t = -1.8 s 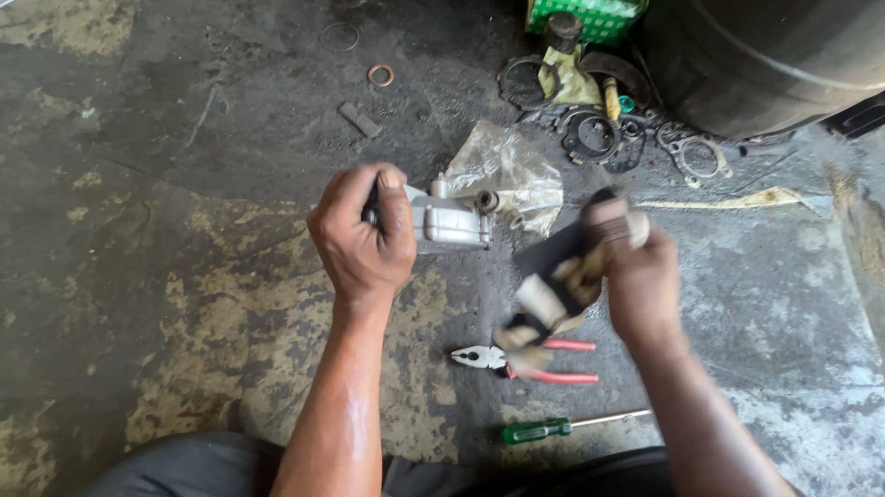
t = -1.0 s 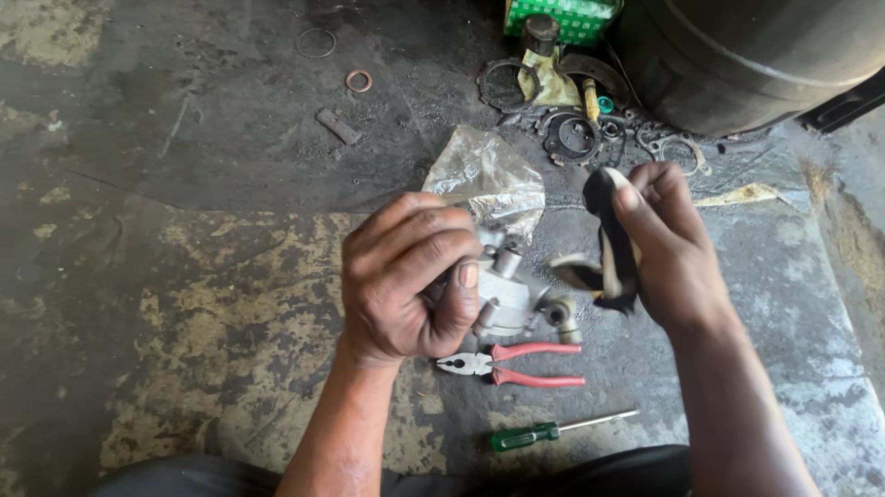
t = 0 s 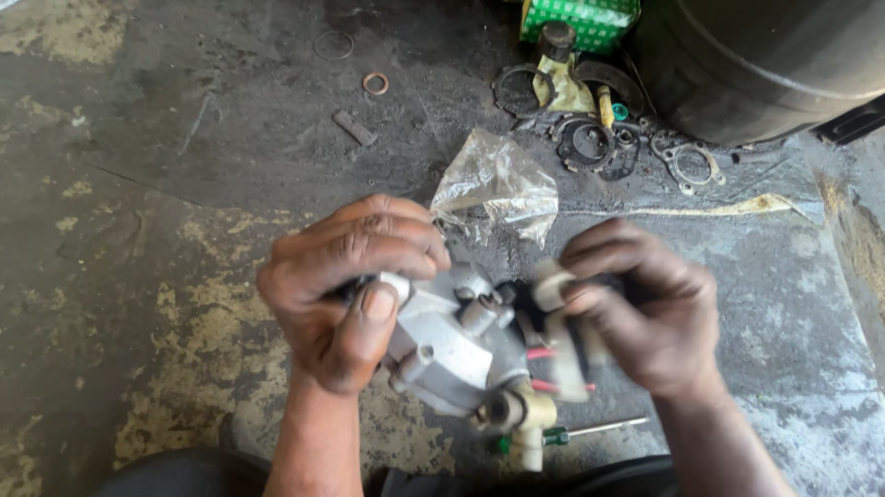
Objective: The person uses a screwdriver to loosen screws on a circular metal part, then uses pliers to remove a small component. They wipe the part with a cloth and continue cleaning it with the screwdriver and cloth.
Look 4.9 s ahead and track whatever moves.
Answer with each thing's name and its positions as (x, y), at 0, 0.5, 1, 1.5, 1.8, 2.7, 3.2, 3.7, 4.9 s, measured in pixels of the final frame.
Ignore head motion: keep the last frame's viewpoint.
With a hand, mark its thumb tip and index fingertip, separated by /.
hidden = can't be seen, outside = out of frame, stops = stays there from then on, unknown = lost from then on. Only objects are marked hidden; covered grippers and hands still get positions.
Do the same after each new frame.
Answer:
round silver metal housing: (449, 338) (436, 308) (479, 245) (446, 226) (450, 220) (477, 238) (480, 235) (478, 231) (463, 212)
black and cream striped cloth: (556, 318) (564, 356) (554, 312) (538, 307) stops
green-handled screwdriver: (564, 435) (564, 435) (564, 435) (590, 437) (557, 317) (663, 262) (690, 256) (624, 367) (658, 313)
left hand: (389, 288)/(425, 274) (362, 259)/(403, 249) (401, 212)/(445, 160) (375, 212)/(396, 163) (392, 208)/(405, 164) (425, 223)/(442, 177) (426, 221)/(442, 178) (415, 217)/(436, 174) (458, 227)/(437, 175)
right hand: (565, 304)/(554, 291) (569, 264)/(542, 255) (541, 244)/(553, 190) (540, 450)/(547, 430) (573, 321)/(548, 321) (546, 249)/(550, 248) (559, 255)/(566, 253) (533, 285)/(539, 284) (553, 276)/(561, 272)

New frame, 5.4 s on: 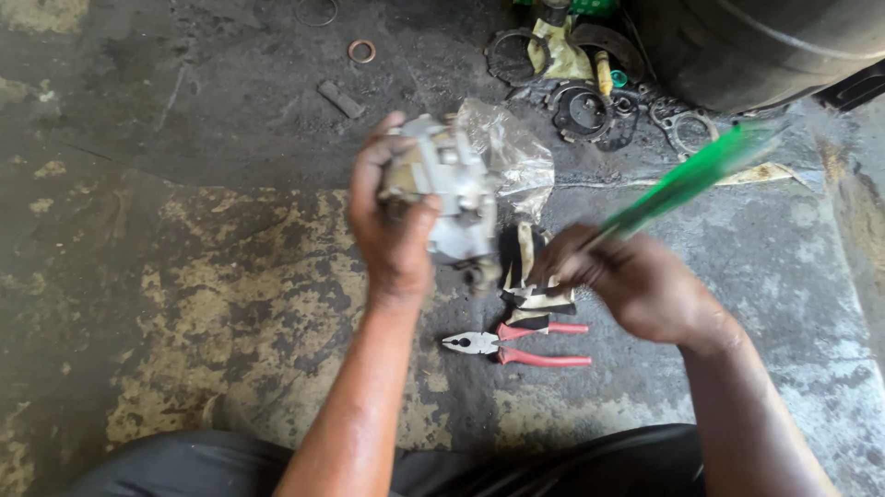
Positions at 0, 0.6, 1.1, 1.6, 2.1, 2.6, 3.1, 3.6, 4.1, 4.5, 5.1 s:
round silver metal housing: (442, 186) (430, 192) (459, 201) (450, 207) (455, 199) (447, 200) (438, 195) (438, 197) (448, 212) (460, 243) (470, 235)
black and cream striped cloth: (530, 276) (544, 277) (500, 237) (504, 233) (508, 249) (495, 240) (485, 261) (516, 247) (586, 199) (542, 268) (691, 208)
green-handled screwdriver: (653, 203) (459, 454) stops
left hand: (427, 199)/(408, 146) (406, 203)/(391, 140) (472, 235)/(474, 170) (461, 238)/(459, 176) (453, 225)/(449, 164) (426, 219)/(425, 158) (404, 219)/(401, 147) (381, 219)/(383, 141) (402, 230)/(407, 153) (408, 231)/(437, 169) (423, 220)/(446, 169)
right hand: (552, 266)/(534, 270) (553, 249)/(568, 244) (491, 280)/(493, 230) (470, 268)/(510, 224) (518, 256)/(505, 243) (504, 258)/(500, 251) (444, 308)/(492, 225) (519, 260)/(516, 206) (597, 199)/(589, 189) (517, 287)/(538, 256) (666, 199)/(654, 191)

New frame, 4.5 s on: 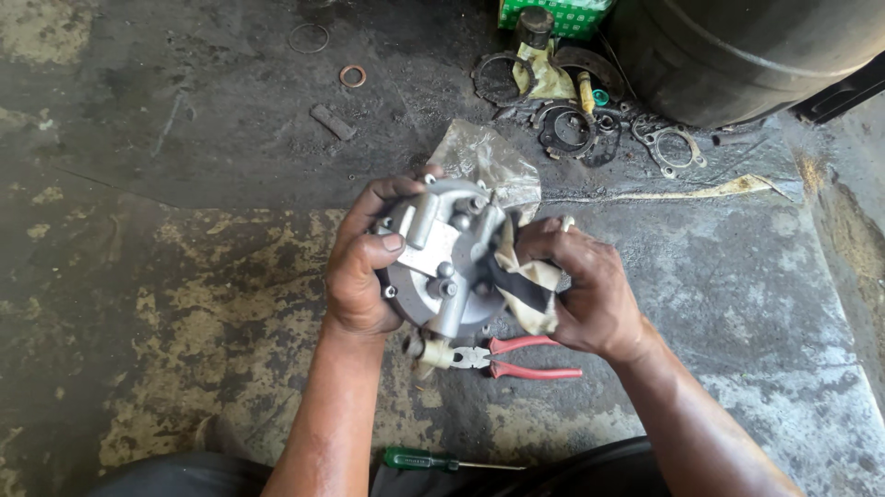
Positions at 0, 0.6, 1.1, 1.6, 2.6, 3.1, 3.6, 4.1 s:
round silver metal housing: (442, 255) (453, 248) (443, 233) (434, 220) (469, 246) (485, 288) (483, 292) (476, 271)
black and cream striped cloth: (523, 276) (661, 214) (508, 284) (543, 270) (545, 237) (553, 277) (542, 257) (535, 282)
left hand: (392, 245)/(418, 186) (407, 235)/(428, 186) (388, 240)/(395, 176) (362, 237)/(369, 171) (384, 249)/(413, 185) (419, 270)/(462, 223) (419, 268)/(463, 227) (418, 253)/(454, 207)
right hand: (500, 296)/(519, 265) (638, 206)/(626, 199) (497, 264)/(507, 241) (552, 220)/(544, 214) (542, 196)/(545, 191) (543, 212)/(544, 197) (537, 212)/(540, 207) (529, 234)/(537, 234)

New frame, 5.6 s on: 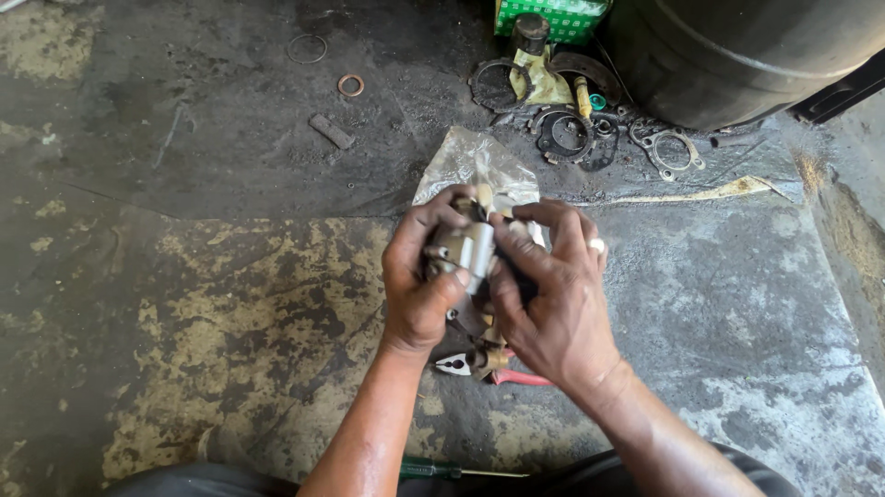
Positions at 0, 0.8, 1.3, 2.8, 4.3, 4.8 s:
round silver metal housing: (466, 262) (472, 266) (487, 275) (498, 274) (499, 265) (497, 260)
black and cream striped cloth: (509, 235) (500, 234) (515, 230) (512, 278) (522, 316) (546, 312)
left hand: (462, 276)/(466, 222) (499, 281)/(479, 208) (513, 293)/(488, 219) (502, 297)/(501, 231) (502, 305)/(497, 217) (504, 294)/(488, 213)
right hand: (497, 274)/(492, 225) (507, 236)/(512, 222) (515, 226)/(521, 217) (508, 293)/(505, 283) (515, 279)/(506, 269) (538, 275)/(533, 277)

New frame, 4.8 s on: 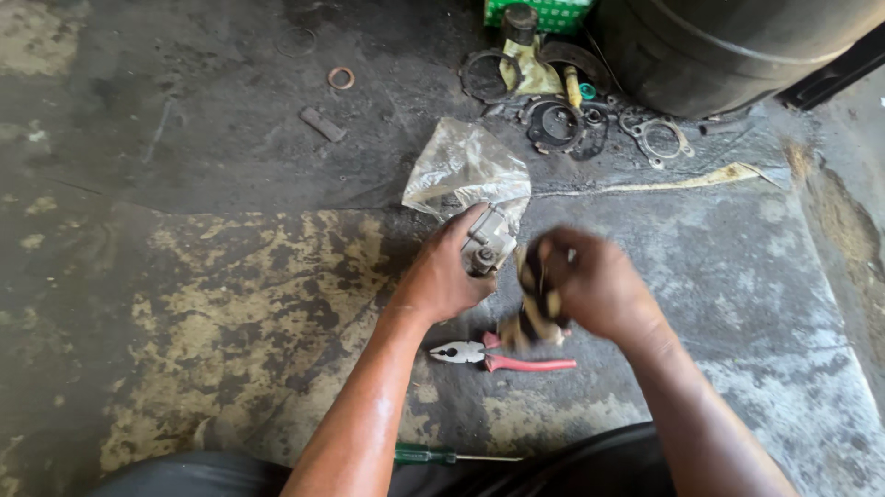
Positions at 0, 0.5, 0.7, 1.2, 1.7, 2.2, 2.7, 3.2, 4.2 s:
round silver metal housing: (487, 246) (494, 220) (493, 217) (495, 220) (497, 222) (494, 230) (491, 238) (488, 246) (430, 211)
black and cream striped cloth: (536, 297) (490, 265) (489, 268) (504, 268) (497, 280) (495, 268) (494, 258) (537, 259) (499, 207)
left hand: (495, 280)/(477, 199) (490, 275)/(471, 196) (493, 269)/(478, 196) (508, 289)/(498, 226) (491, 274)/(487, 226) (461, 262)/(474, 211) (509, 280)/(496, 215) (491, 281)/(489, 207) (422, 210)/(395, 161)
right hand: (528, 260)/(523, 262) (510, 253)/(499, 242) (509, 250)/(500, 242) (536, 192)/(542, 196) (507, 272)/(496, 253) (499, 260)/(496, 250) (501, 234)/(513, 225) (553, 215)/(555, 206) (493, 282)/(485, 273)

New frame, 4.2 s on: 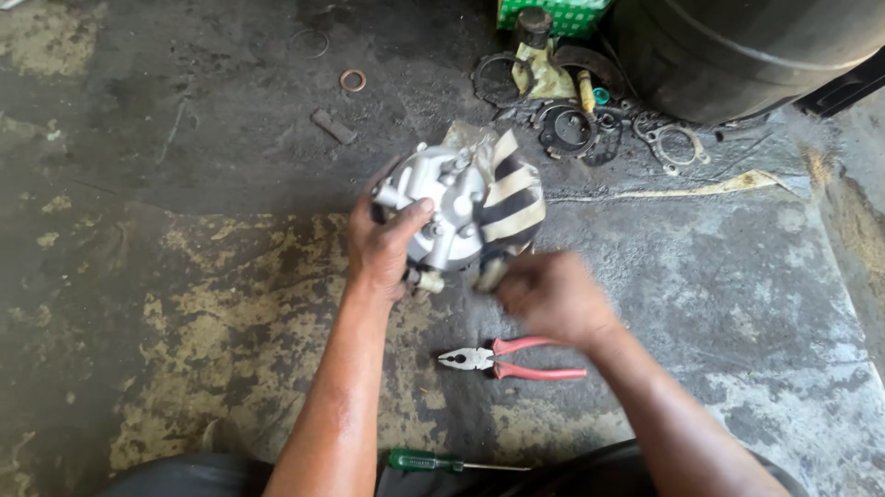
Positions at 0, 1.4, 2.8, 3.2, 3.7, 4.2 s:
round silver metal housing: (440, 210) (484, 242) (499, 257) (512, 219) (450, 201) (423, 220)
black and cream striped cloth: (509, 207) (544, 251) (558, 293) (550, 272) (557, 183) (497, 192)
left hand: (433, 208)/(406, 159) (476, 225)/(475, 187) (473, 217)/(450, 198) (513, 246)/(479, 182) (387, 212)/(458, 194) (373, 210)/(431, 190)
right hand: (502, 281)/(494, 272) (578, 202)/(558, 162) (575, 217)/(545, 210) (578, 188)/(564, 178) (487, 251)/(479, 196) (461, 293)/(441, 239)

